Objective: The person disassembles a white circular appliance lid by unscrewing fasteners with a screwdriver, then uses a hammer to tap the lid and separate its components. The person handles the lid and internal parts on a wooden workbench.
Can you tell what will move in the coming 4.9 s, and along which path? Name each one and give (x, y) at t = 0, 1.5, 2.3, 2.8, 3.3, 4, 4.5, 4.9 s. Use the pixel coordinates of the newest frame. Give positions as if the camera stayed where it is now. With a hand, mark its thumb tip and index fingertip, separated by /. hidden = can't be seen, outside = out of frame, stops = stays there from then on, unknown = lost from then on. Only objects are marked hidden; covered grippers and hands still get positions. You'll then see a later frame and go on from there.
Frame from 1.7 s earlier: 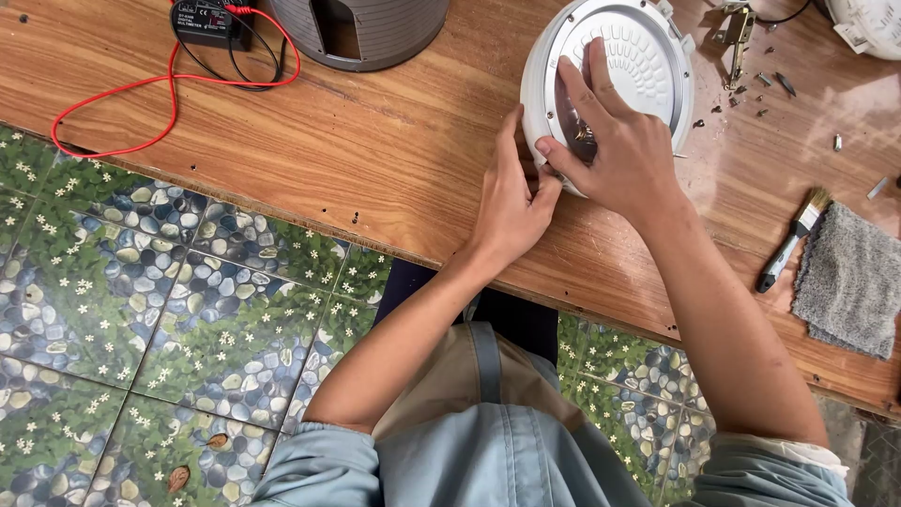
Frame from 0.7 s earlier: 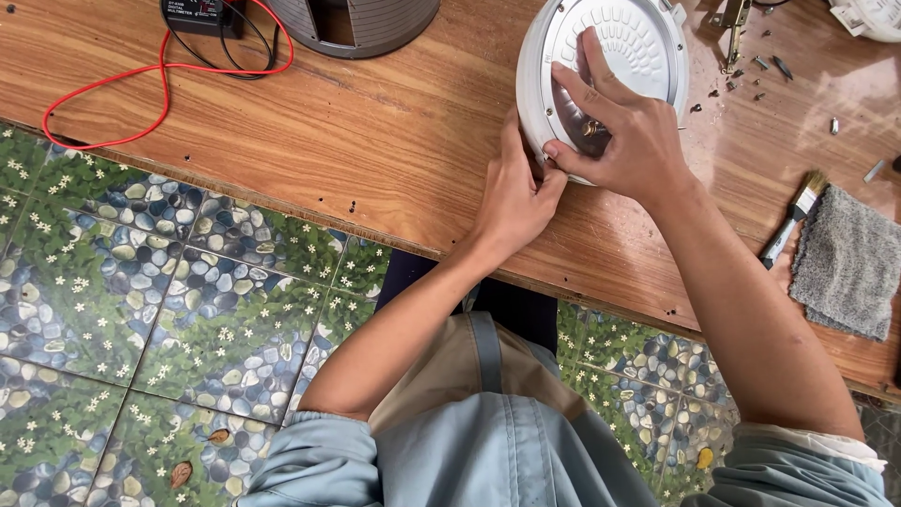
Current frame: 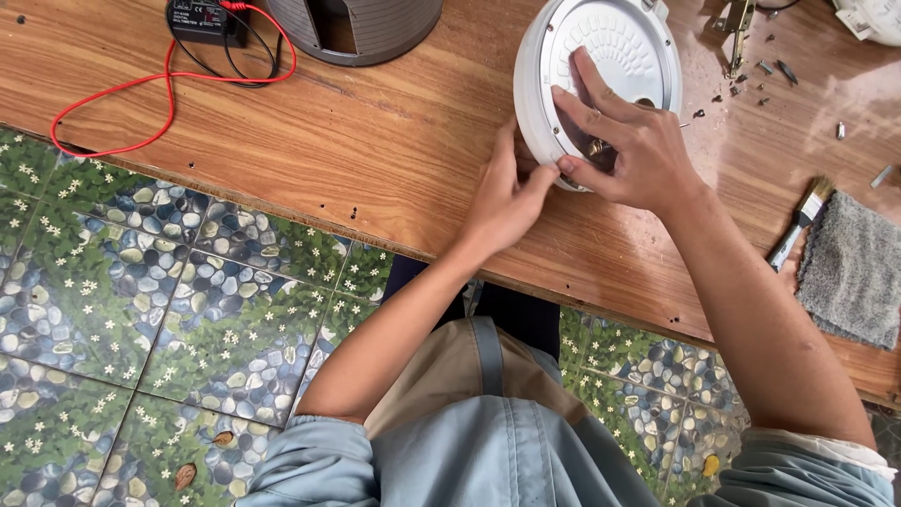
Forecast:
round white appliance lid with metal inner plate: (598, 87) (608, 86) (635, 61) (637, 44) (625, 50) (614, 70) stops
clear-handled screwdriver with brass cap: (598, 146) (743, 168) (719, 164) (721, 112) (712, 121) (676, 228) (662, 220) (655, 215)
left hand: (557, 163)/(524, 111) (568, 166)/(597, 110) (643, 114)/(628, 78) (661, 73)/(640, 53) (639, 95)/(630, 61) (606, 151)/(618, 108) (612, 141)/(609, 104) (616, 136)/(612, 104)
right hand: (556, 160)/(552, 93) (706, 146)/(717, 148) (670, 137)/(717, 126) (648, 108)/(725, 74) (642, 127)/(698, 92) (663, 226)/(671, 217) (652, 218)/(659, 206) (640, 217)/(649, 201)

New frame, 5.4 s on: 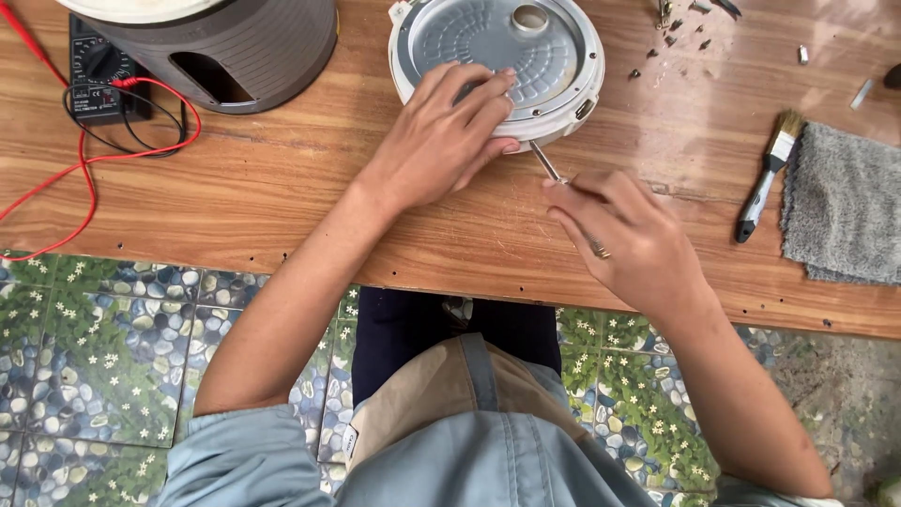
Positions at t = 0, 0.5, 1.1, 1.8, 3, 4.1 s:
clear-handled screwdriver with brass cap: (570, 201) (626, 122) (627, 152) (623, 164) (612, 164) (604, 162)
left hand: (513, 143)/(499, 115) (519, 149)/(506, 120) (530, 173)/(555, 112) (527, 171)/(557, 109) (530, 173)/(555, 95) (533, 166)/(555, 86)
right hand: (553, 212)/(551, 186) (666, 83)/(615, 103) (702, 127)/(619, 159) (704, 142)/(611, 161) (718, 150)/(627, 173) (703, 156)/(617, 174)

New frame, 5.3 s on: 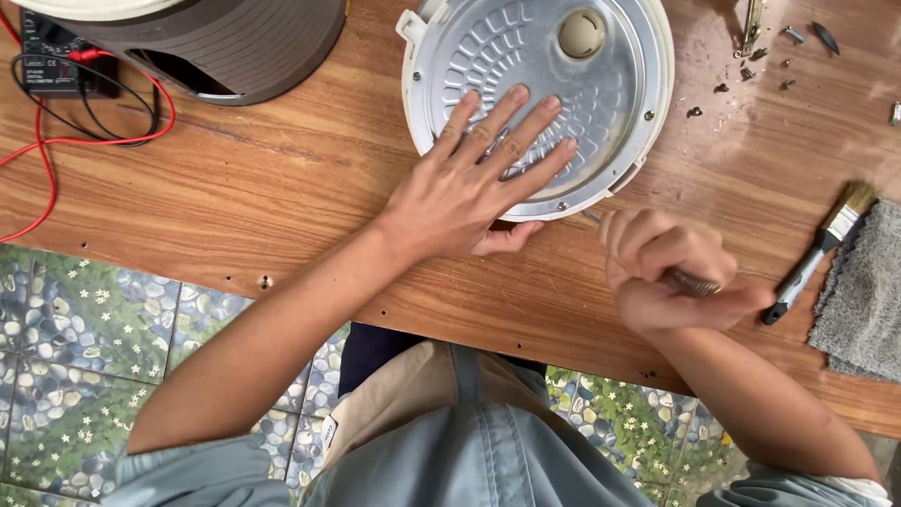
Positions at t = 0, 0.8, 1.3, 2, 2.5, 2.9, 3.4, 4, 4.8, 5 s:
round white appliance lid with metal inner plate: (536, 87) (543, 83) (542, 77) (548, 68) (546, 71) (547, 66) (547, 70) (548, 72) (536, 67) (538, 63)
clear-handled screwdriver with brass cap: (659, 262) (631, 279) (626, 269) (632, 252) (629, 253) (602, 271) (616, 268) (632, 257) (662, 314) (781, 206)
left hand: (548, 227)/(574, 142) (574, 237)/(585, 123) (573, 211)/(602, 124) (559, 225)/(608, 123) (559, 223)/(605, 125) (565, 216)/(603, 125) (562, 214)/(604, 125) (566, 211)/(616, 117) (583, 212)/(613, 105) (582, 210)/(612, 102)
right hand: (758, 309)/(649, 287) (719, 352)/(623, 303) (707, 345)/(618, 302) (733, 318)/(625, 290) (731, 318)/(623, 290) (649, 388)/(605, 312) (628, 390)/(616, 301) (692, 362)/(623, 287) (709, 336)/(664, 312) (801, 160)/(759, 172)

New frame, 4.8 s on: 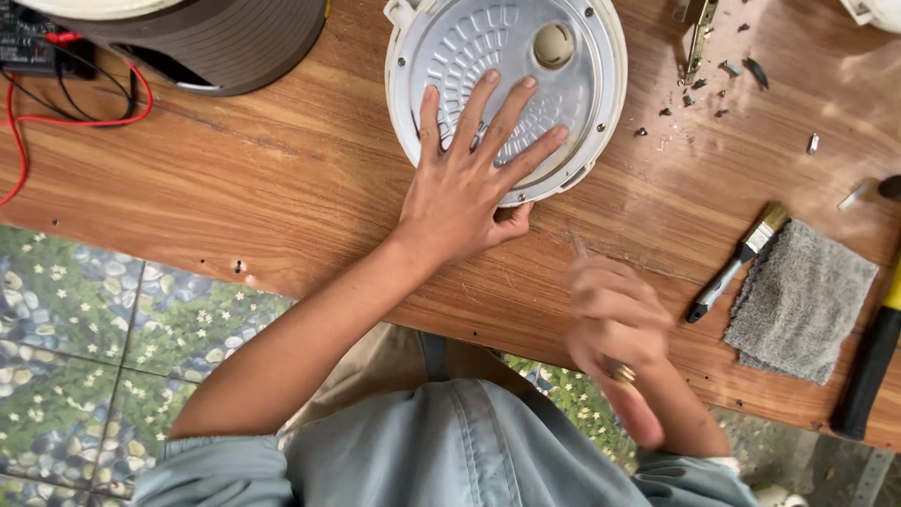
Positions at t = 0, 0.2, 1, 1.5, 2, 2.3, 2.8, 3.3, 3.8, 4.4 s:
round white appliance lid with metal inner plate: (505, 85) (507, 81) (510, 90) (514, 89) (513, 87) (512, 84) (511, 88) (469, 134) (461, 249) (467, 310)
clear-handled screwdriver with brass cap: (600, 310) (697, 224) (598, 208) (587, 207) (578, 219) (577, 223) (588, 217) (562, 260) (621, 269) hidden
left hand: (541, 217)/(570, 125) (540, 215)/(569, 123) (552, 196)/(565, 113) (552, 189)/(568, 109) (558, 191)/(567, 111) (555, 190)/(566, 112) (509, 191)/(450, 80) (415, 197)/(392, 148) (331, 299)/(369, 201) (307, 263)/(403, 284)
right hand: (635, 330)/(602, 308) (711, 188)/(684, 194) (572, 184)/(547, 202) (566, 181)/(557, 205) (556, 193)/(551, 217) (554, 187)/(541, 199) (570, 149)/(554, 177) (536, 212)/(529, 242) (548, 244)/(564, 238) (651, 317)/(570, 293)

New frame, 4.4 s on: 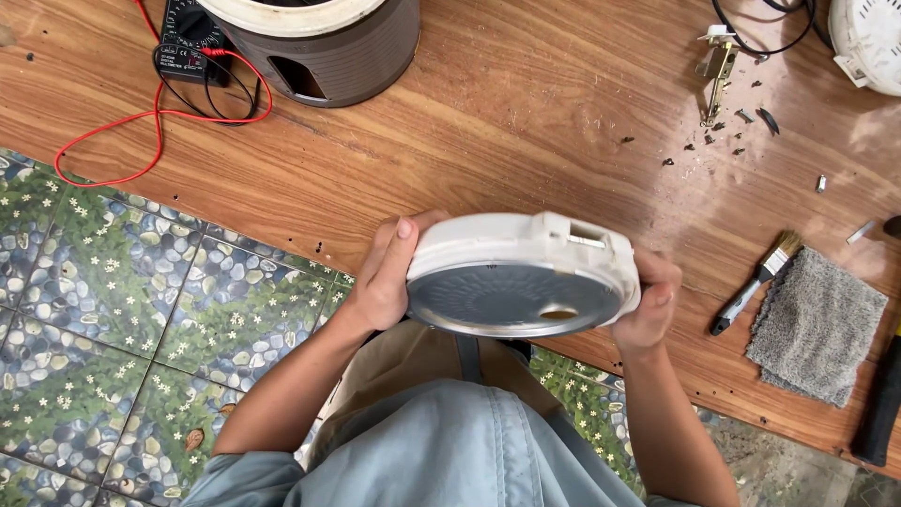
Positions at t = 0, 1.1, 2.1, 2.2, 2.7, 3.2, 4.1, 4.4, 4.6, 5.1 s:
round white appliance lid with metal inner plate: (521, 276) (540, 271) (606, 244) (606, 245) (589, 243) (592, 278) (565, 253) (561, 239) (553, 213) (492, 148)
clear-handled screwdriver with brass cap: hidden (693, 299) (727, 303) (731, 305) (727, 304) (722, 365) (663, 360) (651, 349) (635, 318) hidden
left hand: (407, 218)/(471, 249) (408, 197)/(480, 242) (459, 183)/(507, 217) (461, 185)/(507, 220) (438, 156)/(515, 204) (442, 165)/(525, 216) (457, 115)/(496, 171) (464, 105)/(502, 152) (463, 71)/(502, 128) (578, 18)/(527, 70)
right hand: (675, 287)/(603, 279) (686, 288)/(636, 256) (692, 283)/(711, 231) (698, 287)/(717, 235) (682, 287)/(713, 241) (681, 339)/(715, 318) (625, 324)/(664, 327) (609, 312)/(626, 294) (604, 278)/(629, 269) (611, 204)/(600, 175)

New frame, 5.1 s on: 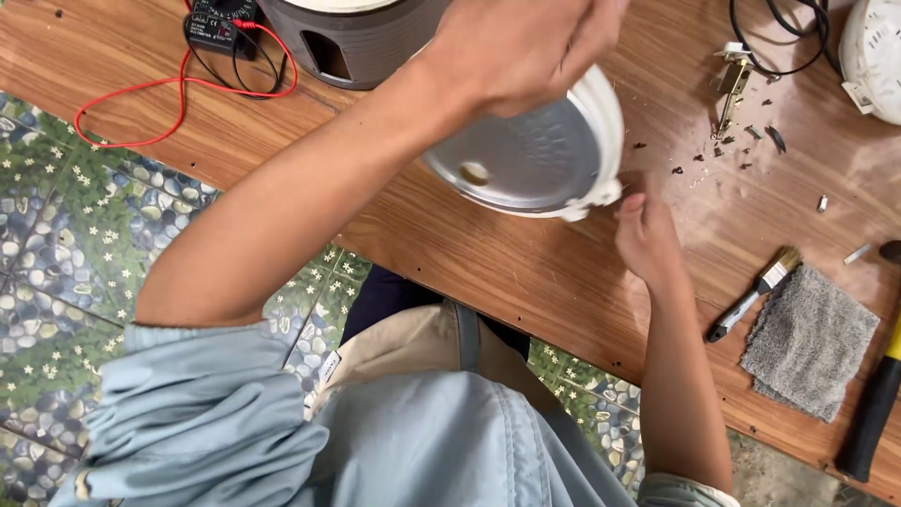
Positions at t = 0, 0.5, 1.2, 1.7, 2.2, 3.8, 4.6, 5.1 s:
round white appliance lid with metal inner plate: (524, 134) (523, 145) (509, 167) (516, 173) (537, 171) (545, 131) (552, 137) (546, 154)
left hand: (623, 10)/(566, 59) (665, 91)/(608, 90) (538, 80)/(510, 142) (567, 98)/(525, 151) (585, 80)/(528, 136) unknown
right hand: (629, 201)/(617, 176) (635, 164)/(611, 118) (542, 210)/(589, 146) (507, 186)/(563, 154) (521, 177)/(578, 126) (674, 40)/(645, 88) (713, 92)/(654, 87) (609, 69)/(582, 85)

